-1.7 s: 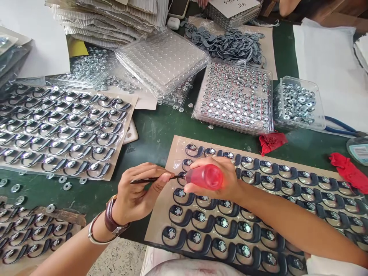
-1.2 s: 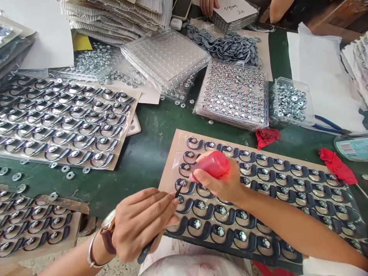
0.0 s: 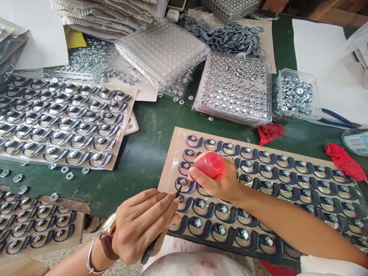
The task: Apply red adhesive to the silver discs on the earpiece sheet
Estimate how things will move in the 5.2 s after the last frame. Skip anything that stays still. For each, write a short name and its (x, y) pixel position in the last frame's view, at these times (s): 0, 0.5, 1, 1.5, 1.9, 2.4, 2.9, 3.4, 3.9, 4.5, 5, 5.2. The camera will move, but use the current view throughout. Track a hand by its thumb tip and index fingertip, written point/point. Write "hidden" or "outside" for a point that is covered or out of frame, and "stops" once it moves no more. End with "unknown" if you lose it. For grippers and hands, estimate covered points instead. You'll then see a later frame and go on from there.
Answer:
red adhesive squeeze bottle: (208, 165) (208, 167) (204, 178) (207, 184) (200, 188) (207, 185) (206, 185) (204, 187) (208, 193) (194, 213) (198, 213) (200, 212)
black tweezers: (163, 223) (159, 218) (150, 194) (154, 254) (161, 257) (160, 255) (158, 256) (146, 245) (142, 230) outside stops
left hand: (174, 216)/(181, 206) (170, 207)/(182, 202) (162, 188)/(173, 190) (166, 244)/(174, 234) (173, 246)/(177, 233) (171, 244)/(175, 233) (169, 244)/(175, 233) (160, 227)/(173, 226) (154, 221)/(167, 223) outside/(167, 267) outside/(166, 266) outside/(166, 267)
right hand: (191, 171)/(193, 176) (192, 173)/(191, 174) (185, 190)/(192, 179) (189, 192)/(191, 184) (182, 200)/(186, 188) (189, 192)/(189, 185) (188, 192)/(190, 196) (187, 196)/(189, 195) (188, 213)/(193, 200) (175, 227)/(178, 213) (178, 224)/(180, 222) (180, 223)/(182, 221)

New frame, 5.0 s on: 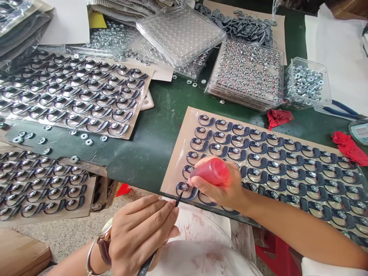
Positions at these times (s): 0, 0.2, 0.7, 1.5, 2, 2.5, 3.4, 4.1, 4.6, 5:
red adhesive squeeze bottle: (210, 172) (212, 172) (213, 171) (209, 180) (245, 175) (242, 186) (249, 180) (245, 183) (255, 173) (273, 160)
black tweezers: (162, 234) (161, 233) (160, 232) (149, 203) (187, 243) (193, 237) (194, 229) (190, 220) (189, 211) (194, 217)
left hand: (172, 228)/(179, 217) (173, 227)/(179, 216) (170, 224)/(179, 214) (165, 196)/(175, 197) (203, 239)/(203, 221) (206, 232)/(209, 218) (201, 227)/(208, 216) (199, 211)/(215, 209) (200, 201)/(216, 203) (205, 208)/(216, 209)
right hand: (192, 180)/(193, 180) (194, 179)/(194, 180) (195, 179)/(195, 183) (189, 192)/(194, 184) (226, 181)/(229, 180) (222, 193)/(223, 186) (228, 185)/(235, 186) (225, 189)/(224, 190) (241, 191)/(237, 182) (285, 172)/(258, 170)

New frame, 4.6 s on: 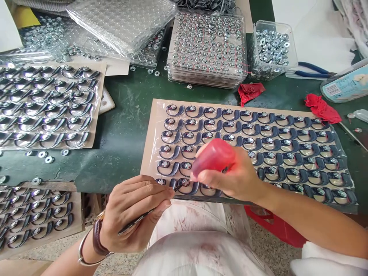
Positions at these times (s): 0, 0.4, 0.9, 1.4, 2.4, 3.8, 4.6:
red adhesive squeeze bottle: (213, 158) (226, 141) (216, 141) (209, 147) (213, 142) (218, 124) (210, 126)
black tweezers: (147, 213) (155, 217) (167, 210) (170, 204) (167, 200) (163, 189) (179, 183)
left hand: (164, 198)/(177, 198) (170, 205)/(180, 203) (180, 205)/(184, 193) (182, 197)/(185, 188) (177, 194)/(184, 187) (176, 181)/(185, 177) (187, 177)/(190, 169)
right hand: (196, 181)/(199, 171) (233, 152)/(217, 154) (197, 150)/(198, 147) (190, 156)/(195, 157) (194, 148)/(197, 156) (213, 139)/(208, 139) (191, 137)/(198, 136)

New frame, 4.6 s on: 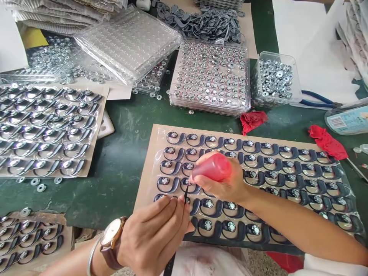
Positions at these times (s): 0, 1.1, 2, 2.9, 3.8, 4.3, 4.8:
red adhesive squeeze bottle: (213, 168) (217, 164) (213, 175) (211, 149) (215, 144) (216, 146) (224, 137)
black tweezers: (177, 233) (179, 228) (160, 210) (179, 207) (177, 206) (169, 197) (161, 185)
left hand: (186, 224)/(189, 214) (187, 224)/(191, 215) (173, 199)/(184, 200) (187, 201)/(192, 193) (185, 200)/(191, 189) (180, 188)/(188, 184) (176, 178)/(185, 174)
right hand: (193, 180)/(200, 177) (199, 170)/(201, 174) (194, 187)/(201, 177) (192, 158)/(196, 157) (197, 147)/(200, 154) (199, 149)/(201, 158) (204, 144)/(204, 149)

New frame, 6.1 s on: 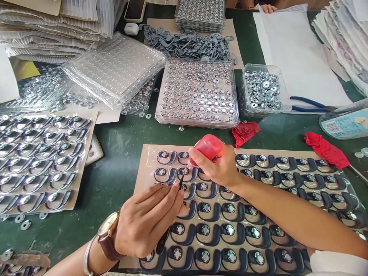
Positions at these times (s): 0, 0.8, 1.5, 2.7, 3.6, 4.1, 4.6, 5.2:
red adhesive squeeze bottle: (206, 149) (208, 150) (206, 145) (206, 133) (207, 133) (203, 135) (232, 131) (228, 135)
black tweezers: (170, 215) (162, 206) (153, 190) (175, 190) (167, 183) (156, 168) (184, 190) (202, 188)
left hand: (177, 209)/(184, 198) (171, 199)/(184, 193) (164, 185)/(174, 183) (184, 187)/(188, 177) (173, 179)/(184, 173) (168, 166)/(176, 165) (190, 186)/(198, 177) (208, 189)/(213, 178)
right hand: (189, 154)/(193, 157) (192, 152)/(196, 163) (189, 152)/(194, 159) (191, 135)/(194, 142) (192, 132)/(197, 146) (187, 138)/(192, 148) (213, 136)/(216, 143) (213, 138)/(214, 144)

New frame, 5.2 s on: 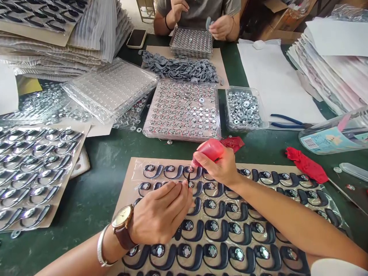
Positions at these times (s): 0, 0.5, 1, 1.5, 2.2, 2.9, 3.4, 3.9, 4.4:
red adhesive squeeze bottle: (209, 152) (213, 148) (214, 148) (214, 149) (212, 158) (210, 167) (215, 163) (214, 163) (212, 167)
black tweezers: (183, 205) (183, 205) (180, 203) (177, 199) (166, 192) (179, 230) (178, 229) (176, 227) (169, 213)
left hand: (190, 206)/(195, 194) (190, 205)/(195, 193) (188, 202)/(194, 191) (183, 197)/(192, 188) (176, 189)/(186, 184) (186, 229)/(192, 216) (185, 228)/(193, 215) (184, 225)/(192, 213) (176, 211)/(188, 206)
right hand: (194, 155)/(197, 160) (199, 149)/(202, 159) (200, 148)/(205, 161) (200, 149)/(207, 163) unknown

